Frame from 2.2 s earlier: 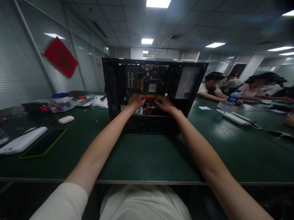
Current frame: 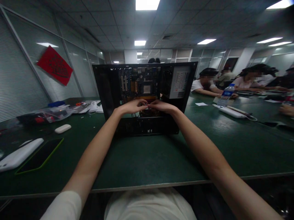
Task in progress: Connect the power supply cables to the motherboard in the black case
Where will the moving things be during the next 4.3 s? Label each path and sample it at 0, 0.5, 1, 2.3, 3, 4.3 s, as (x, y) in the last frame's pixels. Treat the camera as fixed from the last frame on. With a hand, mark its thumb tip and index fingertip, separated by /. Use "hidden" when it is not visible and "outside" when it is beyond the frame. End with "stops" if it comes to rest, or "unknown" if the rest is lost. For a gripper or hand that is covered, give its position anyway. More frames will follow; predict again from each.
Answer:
multicolored power cable bundle with black connector: (147, 108) (145, 108) (142, 112) (156, 106) (156, 103) (157, 104)
left hand: (148, 107)/(148, 104) (137, 117)/(141, 113) (133, 115)/(135, 113) (151, 112)/(159, 97) (151, 109)/(161, 95) (150, 108)/(161, 93)
right hand: (145, 104)/(151, 110) (145, 100)/(144, 103) (147, 114)/(151, 117) (153, 108)/(161, 112) (155, 106)/(166, 109) (158, 106)/(164, 109)

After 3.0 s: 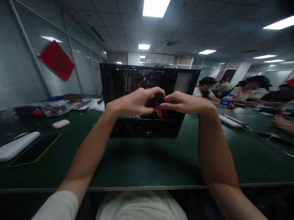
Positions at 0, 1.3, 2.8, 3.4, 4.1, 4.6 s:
left hand: (154, 111)/(165, 98) (153, 109)/(165, 96) (155, 112)/(157, 107) (152, 110)/(152, 104) (152, 110)/(152, 102) (152, 108)/(155, 100)
right hand: (158, 108)/(168, 112) (161, 108)/(165, 112) (156, 111)/(162, 113) (153, 111)/(155, 113) (153, 110)/(153, 111) (154, 106)/(148, 104)

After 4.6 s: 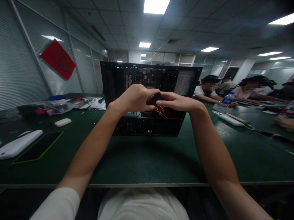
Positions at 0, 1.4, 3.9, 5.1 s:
multicolored power cable bundle with black connector: (159, 107) (160, 109) (157, 107) (153, 112)
left hand: (153, 107)/(156, 98) (153, 108)/(155, 98) (151, 110)/(155, 98) (147, 110)/(149, 103)
right hand: (155, 104)/(149, 102) (156, 108)/(146, 94) (181, 86)/(173, 85) (151, 108)/(144, 105)

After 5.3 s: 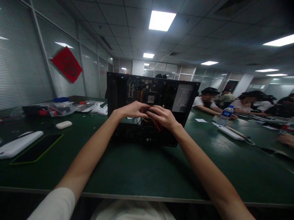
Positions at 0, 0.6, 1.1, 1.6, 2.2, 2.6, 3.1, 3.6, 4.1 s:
multicolored power cable bundle with black connector: (154, 121) (146, 116) stops
left hand: (148, 117)/(152, 112) (143, 115)/(142, 116) (144, 119)/(141, 123) (146, 118)/(141, 123) (146, 119)/(143, 122) stops

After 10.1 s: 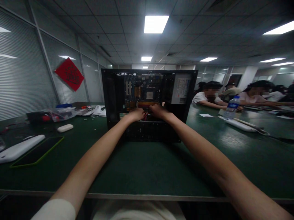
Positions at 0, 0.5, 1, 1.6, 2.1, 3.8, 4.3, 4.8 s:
left hand: (146, 114)/(143, 118) (145, 112)/(143, 113) (145, 111)/(145, 112) stops

